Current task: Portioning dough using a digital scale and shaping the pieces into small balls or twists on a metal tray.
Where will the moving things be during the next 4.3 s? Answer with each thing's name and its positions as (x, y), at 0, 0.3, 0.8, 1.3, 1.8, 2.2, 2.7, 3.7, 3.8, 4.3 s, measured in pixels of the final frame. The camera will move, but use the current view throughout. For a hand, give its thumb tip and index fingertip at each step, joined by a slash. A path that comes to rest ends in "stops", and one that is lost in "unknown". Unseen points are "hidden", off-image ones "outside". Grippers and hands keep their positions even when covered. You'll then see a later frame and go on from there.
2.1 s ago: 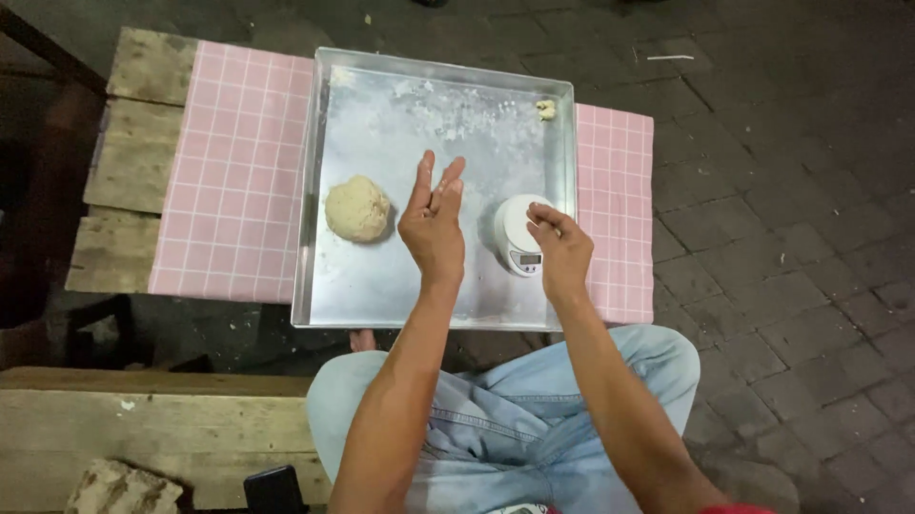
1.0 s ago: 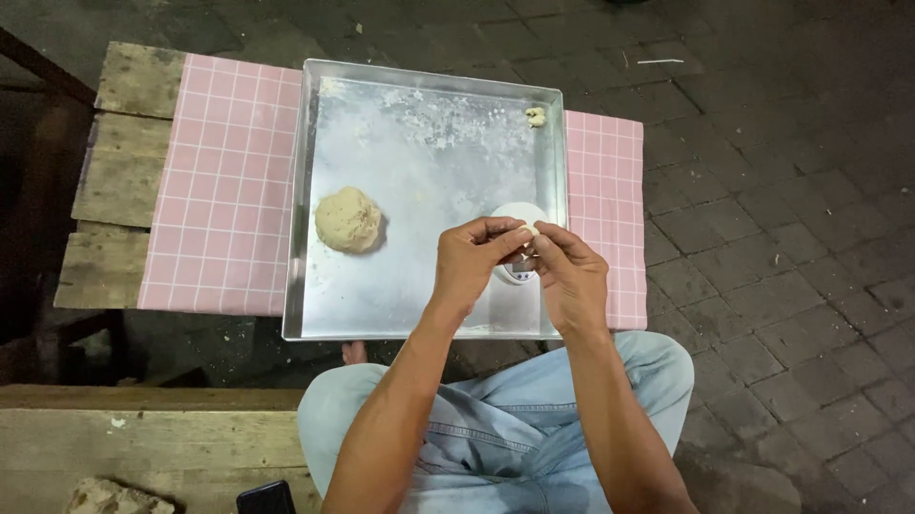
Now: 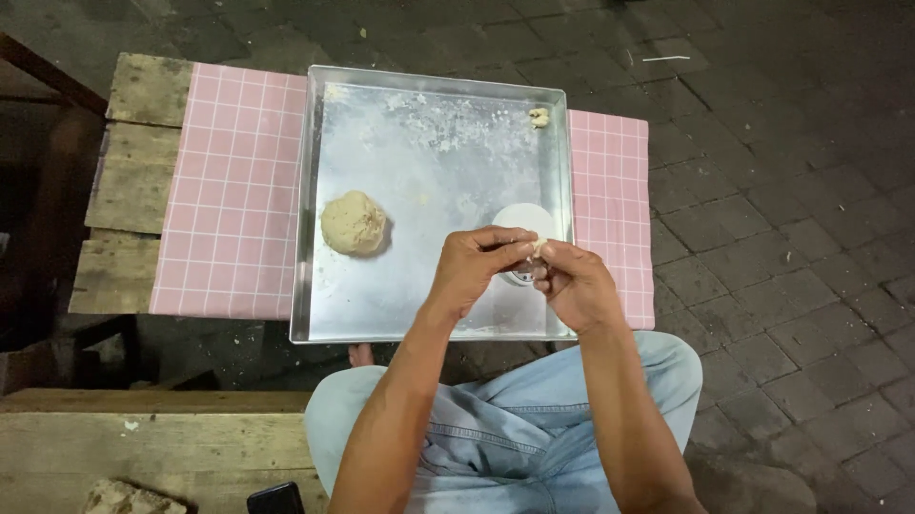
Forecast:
small piece of dough: (538, 247) (534, 261) (524, 252) (523, 244) (519, 254) (534, 243) (531, 244) hidden hidden hidden
left hand: (533, 249)/(527, 233) (535, 264)/(535, 243) (521, 242)/(515, 244) (521, 243)/(517, 245) (517, 244)/(518, 249) (526, 251)/(524, 236) (528, 252)/(521, 237) (513, 248)/(530, 261) (524, 248)/(541, 250) (489, 203)/(432, 167)
right hand: (548, 250)/(540, 246) (544, 259)/(530, 252) (527, 259)/(536, 241) (519, 255)/(521, 247) (525, 258)/(530, 244) (538, 252)/(538, 244) (542, 250)/(537, 251) (516, 290)/(539, 221) (517, 279)/(535, 210) (494, 263)/(470, 248)

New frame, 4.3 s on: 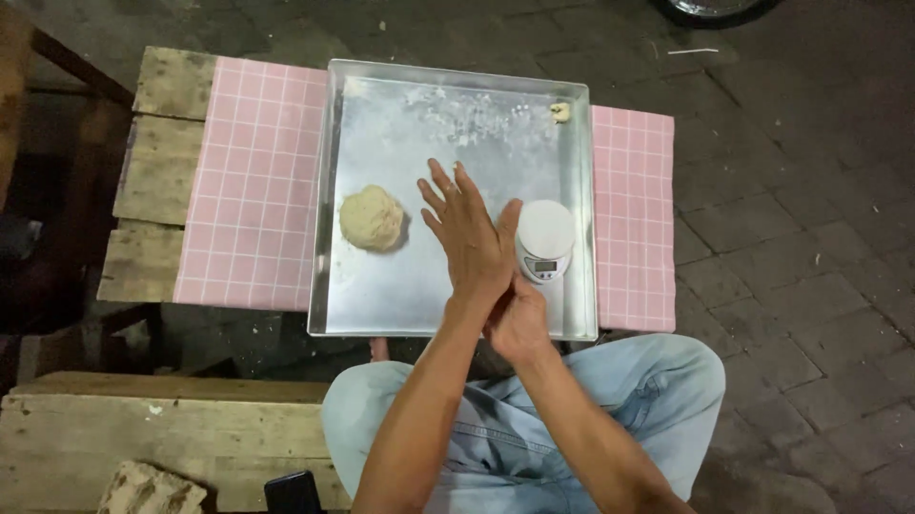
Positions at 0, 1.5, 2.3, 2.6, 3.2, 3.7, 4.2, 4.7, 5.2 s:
left hand: (511, 199)/(453, 161) (362, 186)/(371, 169) (358, 187)/(371, 172) (377, 185)/(371, 168) (412, 201)/(391, 179) (415, 195)/(403, 176) (401, 190)/(384, 172) (343, 203)/(320, 173) (344, 196)/(338, 172)
right hand: (514, 258)/(489, 243) (432, 244)/(435, 207) (415, 190)/(437, 157) (445, 255)/(441, 220) (413, 190)/(409, 164) (407, 189)/(408, 157) (427, 192)/(432, 160) (428, 245)/(433, 210) (410, 201)/(422, 163)

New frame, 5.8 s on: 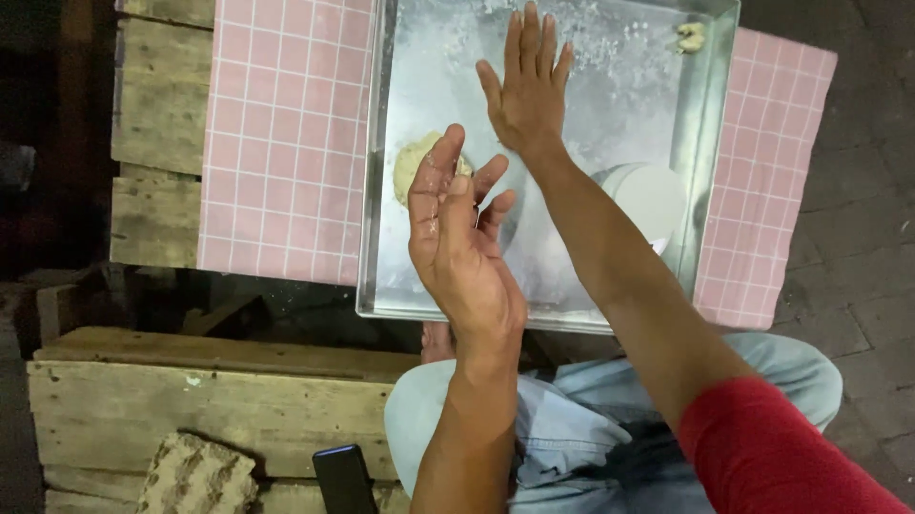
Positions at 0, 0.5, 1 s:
left hand: (460, 182)/(446, 134) (477, 195)/(466, 139) (419, 184)/(395, 132)
right hand: (482, 66)/(516, 16) (488, 178)/(505, 127) (587, 2)/(600, 28)

